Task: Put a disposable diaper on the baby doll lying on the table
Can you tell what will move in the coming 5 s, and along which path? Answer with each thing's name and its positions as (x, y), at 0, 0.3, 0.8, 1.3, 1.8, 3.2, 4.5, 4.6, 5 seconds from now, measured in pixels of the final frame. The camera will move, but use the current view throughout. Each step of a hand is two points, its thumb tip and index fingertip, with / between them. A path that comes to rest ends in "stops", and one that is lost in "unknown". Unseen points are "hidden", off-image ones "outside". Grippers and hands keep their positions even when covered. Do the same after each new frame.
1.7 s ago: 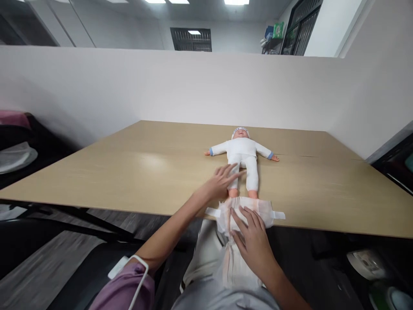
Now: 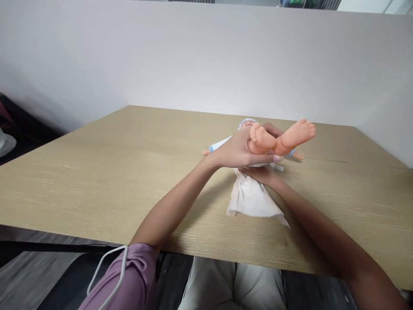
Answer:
baby doll in white outfit: (257, 148) (258, 149) (260, 156) (256, 160) (253, 159) (250, 162) stops
white disposable diaper: hidden hidden (254, 195) (254, 195) (254, 195) (255, 163) (251, 178) stops
left hand: (282, 162)/(282, 148) (284, 164)/(283, 148) (282, 186)/(284, 165) (229, 211)/(244, 196) (225, 200)/(244, 196) (250, 140)/(248, 147) (274, 171)/(270, 160) (274, 172)/(269, 160) (272, 173)/(268, 154)

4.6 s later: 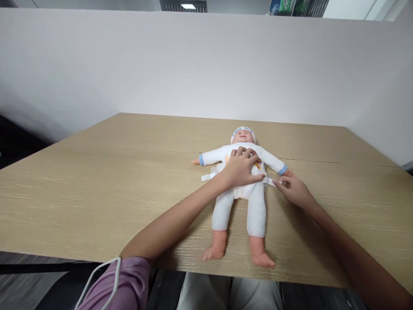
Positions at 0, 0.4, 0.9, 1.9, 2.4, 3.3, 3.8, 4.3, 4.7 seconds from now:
left hand: (265, 177)/(260, 164) (263, 178)/(259, 158) (261, 176)/(260, 155) (214, 172)/(206, 178) (229, 153)/(230, 165) (236, 205)/(231, 206) (241, 196)/(231, 199) stops
right hand: (273, 179)/(282, 188) (255, 159)/(262, 168) (257, 184)/(252, 165) (228, 166)/(237, 167) (228, 162)/(238, 168) (248, 205)/(250, 200) (249, 202)/(251, 202) (248, 205)/(247, 197) (248, 202)/(250, 197)

